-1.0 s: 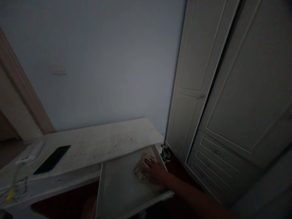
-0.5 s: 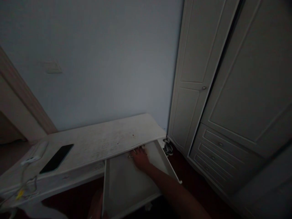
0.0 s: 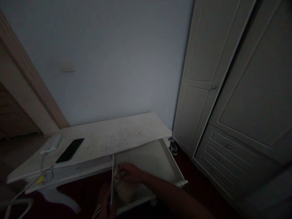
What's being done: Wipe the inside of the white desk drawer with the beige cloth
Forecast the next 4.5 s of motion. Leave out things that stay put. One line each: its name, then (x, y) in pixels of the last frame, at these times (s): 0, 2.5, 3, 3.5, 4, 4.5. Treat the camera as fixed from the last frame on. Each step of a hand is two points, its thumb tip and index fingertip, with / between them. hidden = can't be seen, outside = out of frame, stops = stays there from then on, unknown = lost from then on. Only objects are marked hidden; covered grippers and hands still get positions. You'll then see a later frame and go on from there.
beige cloth: (124, 184) hidden hidden (119, 186) (121, 181) (150, 177)
right hand: (122, 181)/(119, 174) (135, 200)/(141, 198) (138, 192)/(142, 198) (134, 199)/(142, 200) (130, 212)/(141, 200) (172, 187)/(171, 176)

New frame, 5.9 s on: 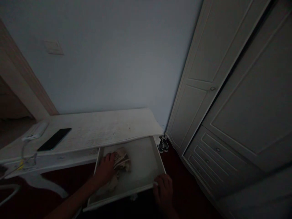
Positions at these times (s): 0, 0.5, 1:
beige cloth: (116, 167) (135, 151) (123, 179)
left hand: (114, 168)/(118, 155) (139, 151)/(138, 143) (125, 177)/(129, 166)

